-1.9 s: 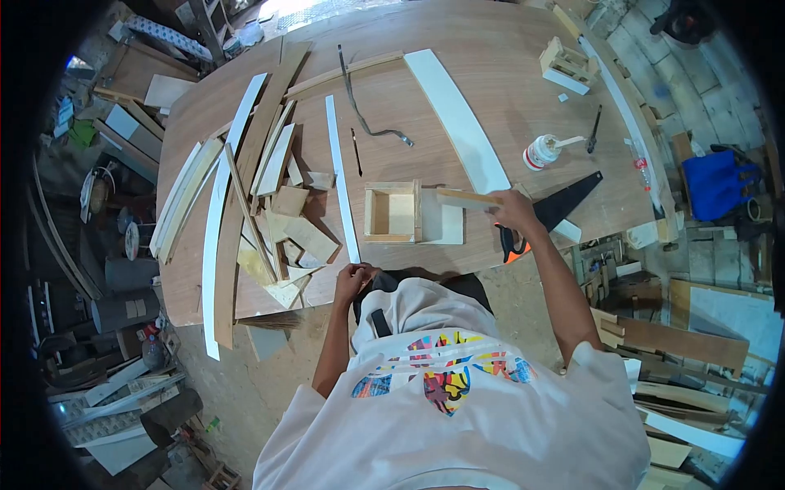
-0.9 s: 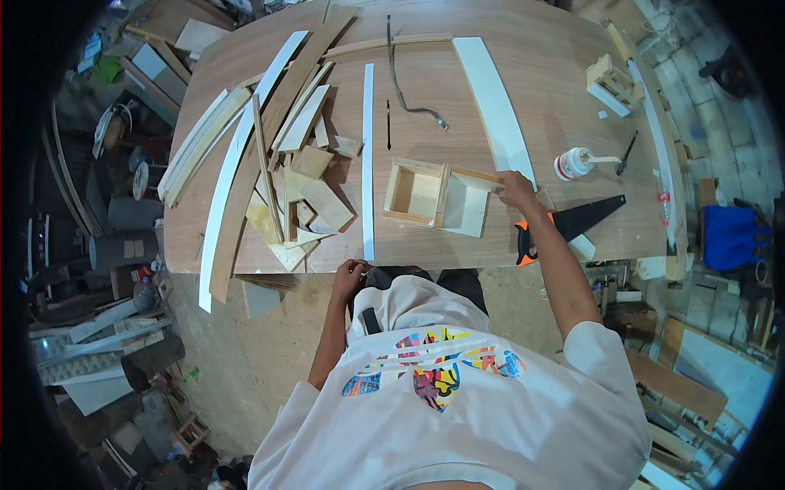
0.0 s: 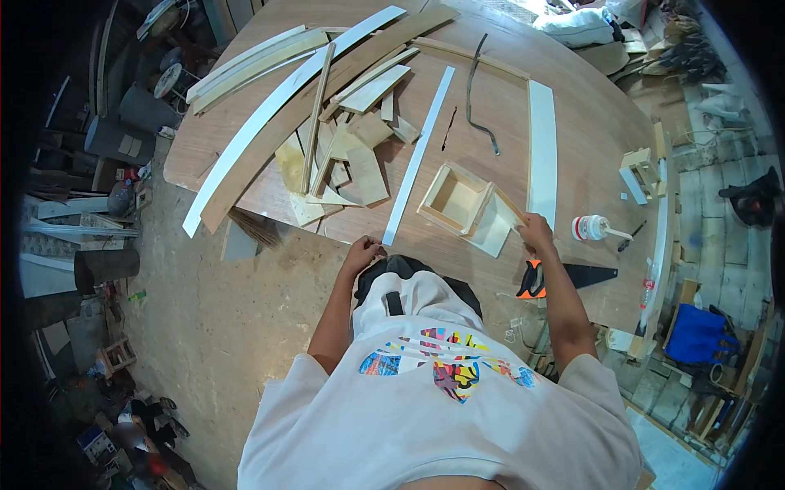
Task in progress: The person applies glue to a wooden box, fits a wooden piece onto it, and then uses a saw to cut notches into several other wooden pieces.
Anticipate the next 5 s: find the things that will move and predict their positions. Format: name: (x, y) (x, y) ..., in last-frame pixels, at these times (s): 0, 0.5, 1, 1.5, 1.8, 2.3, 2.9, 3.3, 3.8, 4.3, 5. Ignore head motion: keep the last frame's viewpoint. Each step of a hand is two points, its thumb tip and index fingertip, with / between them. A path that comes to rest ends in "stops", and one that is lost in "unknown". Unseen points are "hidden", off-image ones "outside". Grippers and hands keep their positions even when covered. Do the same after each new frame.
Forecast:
notched wooden panel with one white face: (508, 207) (519, 232) (514, 237) stops
small rectangular plywood piece: (367, 175) (367, 173) (369, 177) (403, 173) (462, 211) (516, 206) (483, 157) (464, 162) (463, 162) (463, 160) (514, 162)
left hand: (375, 245)/(378, 243) (363, 187)/(352, 181) (363, 189)/(356, 185) (397, 188)/(397, 188) (449, 221)/(448, 216) (346, 220)/(351, 218) (338, 270)/(341, 269) (331, 287)/(336, 286) (339, 293)/(342, 293) (348, 251)/(353, 254) (409, 230)/(408, 229)
right hand: (517, 228)/(520, 220) (519, 237)/(522, 235) (512, 250)/(517, 247) (505, 245)/(517, 235) (465, 231)/(464, 223) (529, 217)/(532, 204) (494, 174)/(498, 164) (478, 175)/(481, 162) (476, 178)/(479, 162) (474, 177)/(479, 169) (516, 177)/(520, 173)

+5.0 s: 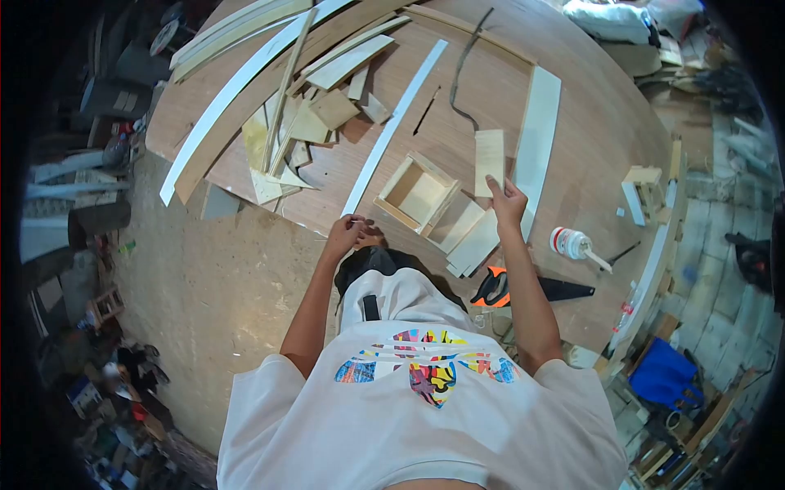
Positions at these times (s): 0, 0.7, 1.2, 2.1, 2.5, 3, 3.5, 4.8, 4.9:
notched wooden panel with one white face: (475, 244) (475, 244) (484, 234) (498, 260) (486, 248) (452, 257) (392, 261) (440, 244) (434, 243)
small rectangular plywood piece: (489, 162) (530, 255) stops
left hand: (363, 220)/(363, 217) (384, 217)/(366, 196) (360, 217)/(355, 206) (414, 189)/(415, 181) (379, 183)/(384, 185) (388, 216)/(391, 215) (372, 252)/(375, 244) (352, 193)/(363, 176) (350, 190)/(361, 170)
right hand: (487, 180)/(494, 175) (521, 264)/(530, 267) (464, 243)/(501, 232) (519, 278)/(494, 238) (503, 252)/(481, 234) (465, 264)/(451, 244) (403, 289)/(409, 270) (462, 273)/(463, 261) (453, 271)/(454, 260)

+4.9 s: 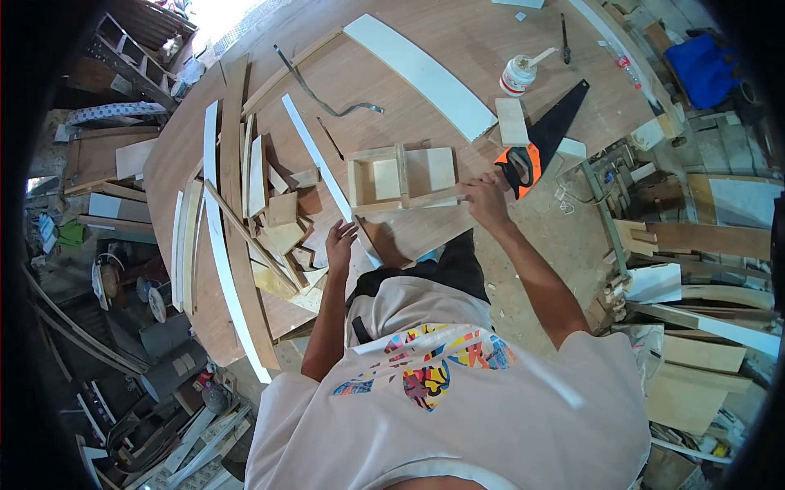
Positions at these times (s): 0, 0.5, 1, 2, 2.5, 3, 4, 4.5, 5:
notched wooden panel with one white face: (435, 197) (415, 210) (415, 213) (429, 217) (426, 221) (422, 211) stops
left hand: (349, 237)/(341, 219) (348, 239)/(347, 229) (390, 226)/(392, 214) (406, 230)/(408, 224) (409, 221)/(414, 229) (405, 206)/(413, 215) (404, 248)/(410, 249) (401, 247)/(406, 249) (397, 235)/(402, 234)
right hand: (469, 197)/(459, 189) (442, 225)/(439, 213) (442, 228)/(438, 214) (444, 219)/(446, 207) (439, 242)/(437, 226) (444, 224)/(437, 212) stops

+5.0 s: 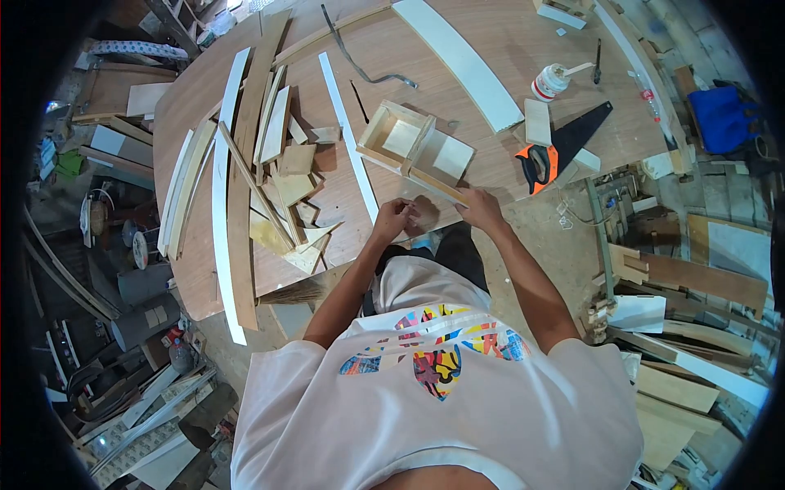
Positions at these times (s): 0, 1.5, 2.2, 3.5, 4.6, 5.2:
notched wooden panel with one white face: (437, 186) (439, 184) (442, 183) (537, 175) (521, 177) (493, 186)
left hand: (410, 205)/(415, 206) (453, 206)/(457, 201) (455, 210)/(457, 203) (488, 184)/(489, 199) (465, 165)/(472, 177) (447, 166)/(448, 174)
right hand: (458, 205)/(456, 193) (454, 205)/(457, 193) (454, 205)/(459, 196) (504, 200)/(508, 182) (475, 199)/(481, 181) (493, 201)/(501, 174)

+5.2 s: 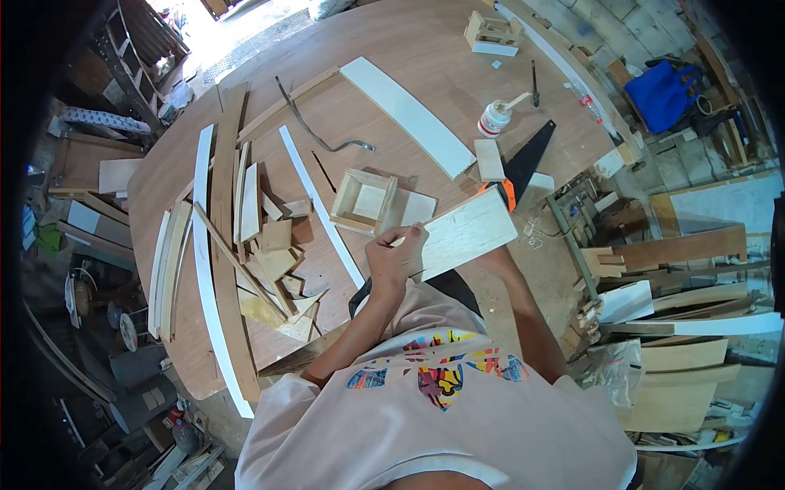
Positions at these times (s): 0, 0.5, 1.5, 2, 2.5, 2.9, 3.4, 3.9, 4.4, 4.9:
notched wooden panel with one white face: (460, 235) (436, 228) (417, 193) (404, 180) (398, 182) (394, 179) (383, 179) (394, 181) (399, 186) (399, 188)
hand saw with orange handle: (519, 170) (520, 170) (592, 170) (402, 200) (384, 212) (370, 208) (368, 202) (391, 194) (386, 196) (378, 201)
left hand: (417, 226)/(419, 232) (393, 222)/(390, 223) (373, 185)/(370, 192) (358, 177)/(356, 180) (354, 182)/(349, 185) (349, 184)/(344, 185) (341, 182)/(337, 184) (352, 181)/(351, 184) (356, 187)/(354, 189) (356, 191)/(351, 190)
right hand: (463, 245)/(465, 219) (479, 208)/(496, 196) (579, 220)/(568, 234) (442, 315)/(447, 318) (426, 322)/(428, 319) (419, 318)/(421, 313) (409, 317)/(413, 310) (424, 304)/(436, 311) (425, 304)/(430, 303) (419, 314)/(419, 305)

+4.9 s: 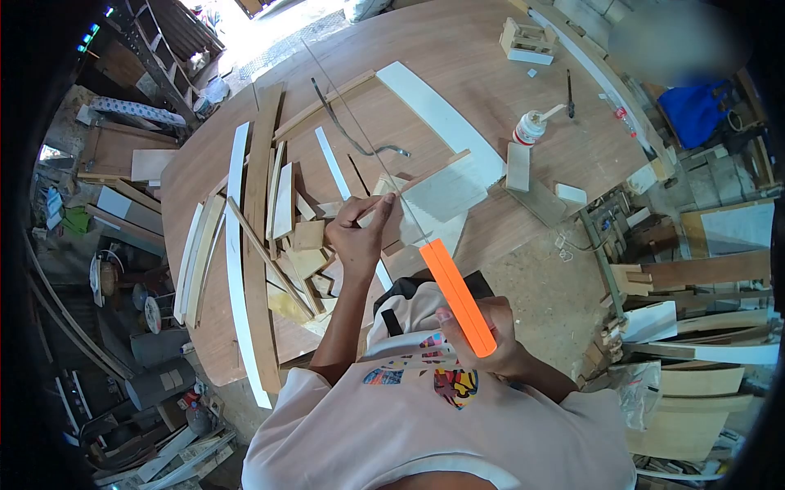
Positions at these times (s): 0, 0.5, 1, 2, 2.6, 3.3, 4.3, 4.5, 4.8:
notched wooden panel with one white face: (430, 200) (409, 191) (418, 194) (390, 178) (404, 189) (408, 191) (396, 182) (406, 188) (417, 193)
hand saw with orange handle: (408, 213) (403, 217) (408, 209) (400, 220) stops
left hand: (388, 201)/(383, 199) (367, 188)/(363, 188) (371, 193)/(368, 194) (346, 177)/(341, 177) (354, 189)/(351, 190) (362, 194)/(354, 190) (349, 183)/(345, 182) (353, 188)/(349, 188) (363, 195)/(356, 189)
right hand: (440, 326)/(442, 318) (440, 333)/(442, 326) (440, 318)/(461, 310) (438, 334)/(442, 332) (431, 333)/(440, 325) (426, 333)/(450, 327) (433, 331)/(439, 328) (428, 334)/(433, 325) (426, 337)/(432, 332)

